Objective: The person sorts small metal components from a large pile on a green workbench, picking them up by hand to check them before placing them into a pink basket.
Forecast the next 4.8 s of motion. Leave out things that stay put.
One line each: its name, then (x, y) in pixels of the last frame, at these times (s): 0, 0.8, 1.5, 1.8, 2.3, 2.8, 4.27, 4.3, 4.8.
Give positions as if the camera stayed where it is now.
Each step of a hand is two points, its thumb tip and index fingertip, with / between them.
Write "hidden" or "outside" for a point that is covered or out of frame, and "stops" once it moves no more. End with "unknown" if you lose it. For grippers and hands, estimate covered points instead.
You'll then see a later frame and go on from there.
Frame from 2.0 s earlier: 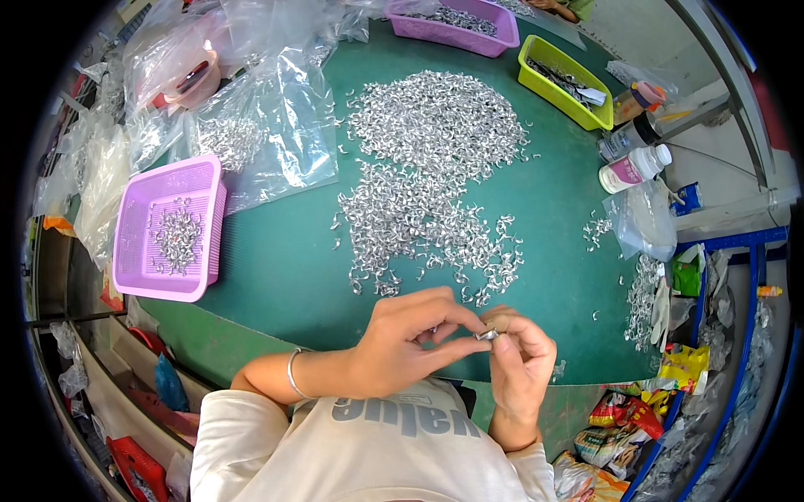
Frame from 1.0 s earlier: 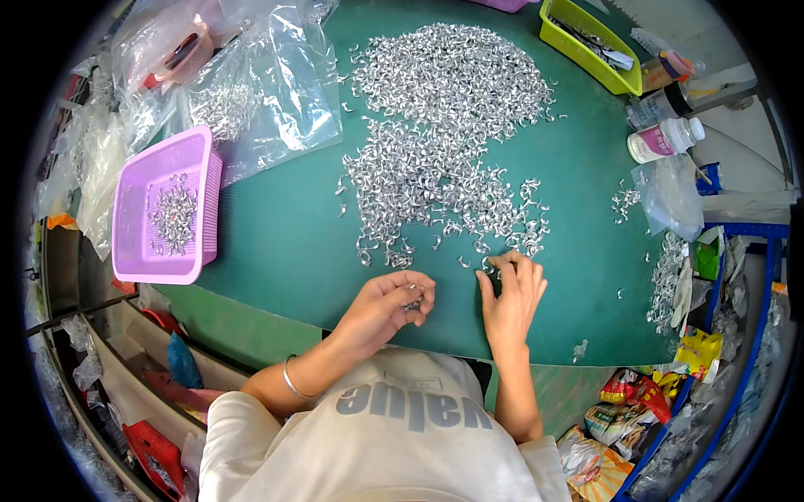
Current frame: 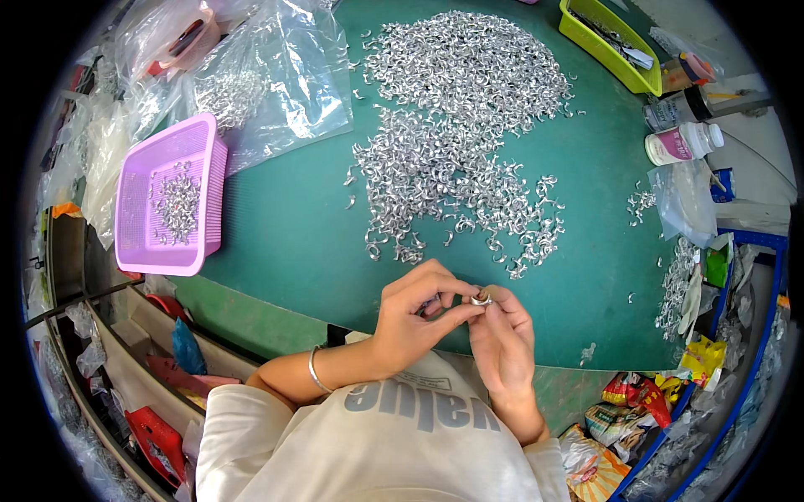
small curved silver metal piece: (480, 300) (488, 321) (482, 321) hidden hidden hidden hidden hidden hidden
small curved silver metal piece: hidden hidden hidden hidden (458, 279) (473, 299) (478, 324) (478, 324) (466, 314)
handful of silver metal pieces: (427, 305) (425, 305) (425, 310) (420, 310) (409, 279) hidden (409, 321) (409, 321) (411, 307)
left hand: (471, 309)/(473, 289) (471, 326)/(472, 307) (467, 328)/(471, 315) (429, 289)/(441, 297) (444, 282)/(448, 265) (452, 285)/(456, 305) (458, 335)/(463, 315) (458, 336)/(463, 316) (447, 320)/(455, 309)
right hand: (491, 308)/(481, 292) (481, 328)/(488, 308) (483, 318)/(478, 309) (469, 259)/(478, 246) (471, 282)/(464, 272) (475, 308)/(477, 291) (469, 327)/(481, 314) (468, 327)/(482, 313) (461, 323)/(472, 306)

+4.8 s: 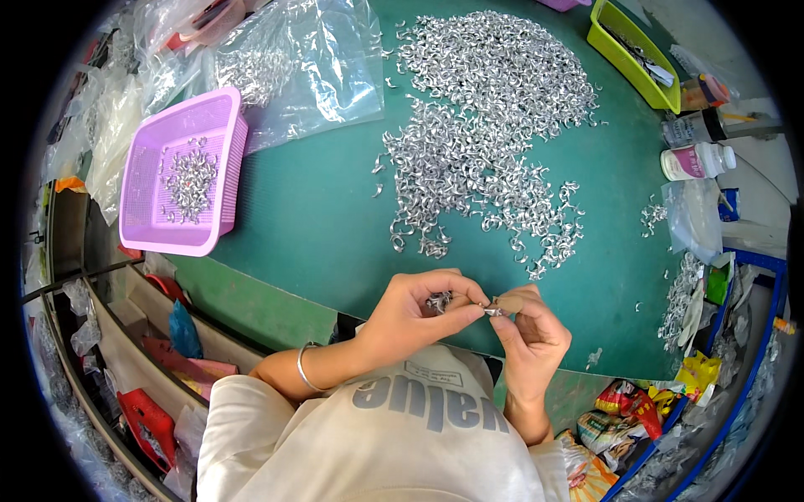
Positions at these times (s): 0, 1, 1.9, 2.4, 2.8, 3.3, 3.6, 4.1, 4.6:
small curved silver metal piece: (492, 311) (499, 324) (525, 338) (526, 336) (509, 304) (473, 276) (478, 274) (493, 288) (499, 308)
small curved silver metal piece: hidden hidden hidden hidden hidden hidden hidden (522, 262) (518, 315)
handful of silver metal pieces: (438, 301) (439, 312) (457, 350) (440, 330) (428, 315) (414, 297) (418, 294) (424, 300) hidden
left hand: (474, 316)/(482, 306) (478, 336)/(487, 316) (505, 360)/(513, 343) (498, 354)/(522, 349) (489, 329)/(498, 317) (460, 297)/(465, 286) (464, 295)/(468, 283) (473, 308)/(479, 295) (478, 325)/(484, 318)
right hand: (485, 320)/(498, 304) (490, 330)/(501, 314) (521, 338)/(522, 325) (523, 340)/(521, 334) (530, 298)/(531, 287) (514, 242)/(521, 232) (512, 242)/(516, 234) (516, 270)/(523, 253) (494, 318)/(515, 309)

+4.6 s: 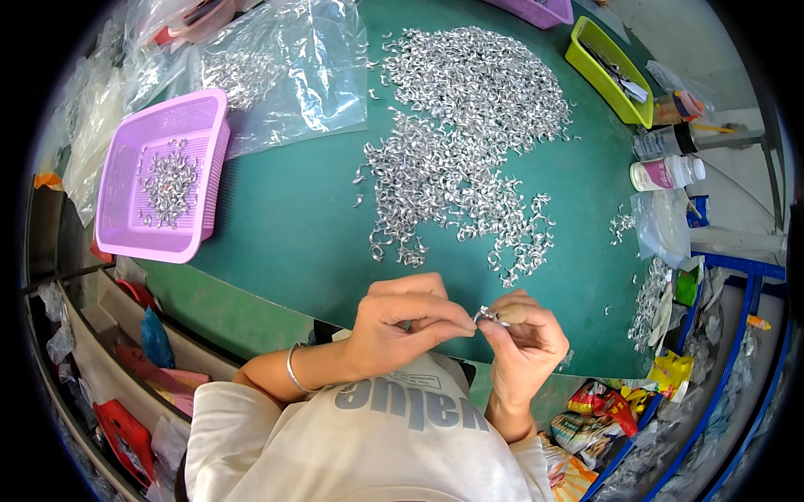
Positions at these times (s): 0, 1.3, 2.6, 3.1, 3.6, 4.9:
small curved silver metal piece: (480, 314) (474, 316) (483, 331) stops
handful of silver metal pieces: hidden (419, 305) (429, 315) (415, 334) hidden hidden
left hand: (459, 330)/(466, 323) (458, 328)/(465, 321) (463, 327)/(471, 326) (463, 341)/(475, 327) (464, 345)/(473, 332) (470, 358)/(486, 342)
right hand: (475, 323)/(494, 315) (481, 330)/(500, 321) (477, 335)/(502, 329) (478, 332)/(502, 326) (477, 332)/(498, 327) (478, 335)/(497, 335)

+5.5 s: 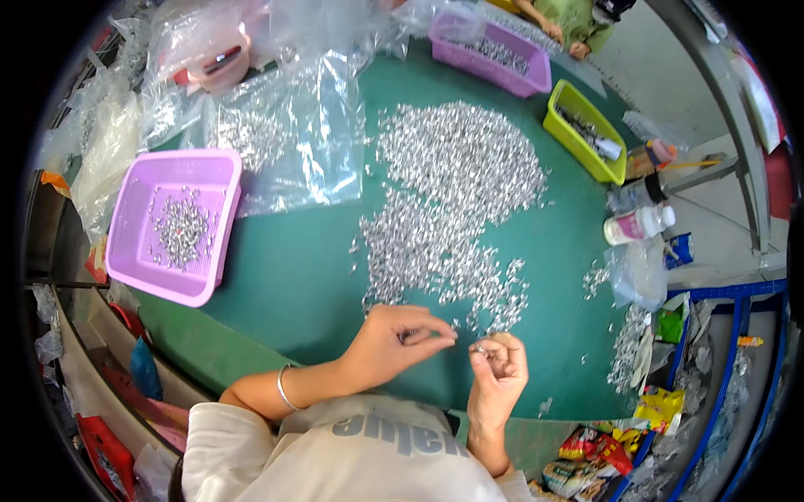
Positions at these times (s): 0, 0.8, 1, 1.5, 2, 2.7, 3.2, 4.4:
small curved silver metal piece: (479, 350) (526, 329) (520, 337) (507, 362) (498, 377) (497, 378) (486, 372) (467, 337)
handful of silver metal pieces: (406, 335) (488, 260) (477, 311) (460, 346) (456, 354) (452, 360) (448, 355) (422, 332)
left hand: (450, 336)/(455, 326) (526, 275)/(530, 264) (510, 333)/(521, 318) (496, 367)/(510, 352) (493, 370)/(492, 365) (485, 369)/(489, 370) (479, 361)/(479, 365) (451, 338)/(454, 331)
right hand: (472, 352)/(489, 342) (514, 331)/(530, 324) (508, 340)/(526, 334) (499, 363)/(516, 361) (480, 381)/(502, 368) (484, 379)/(500, 371) (479, 369)/(488, 365) (464, 339)/(476, 331)

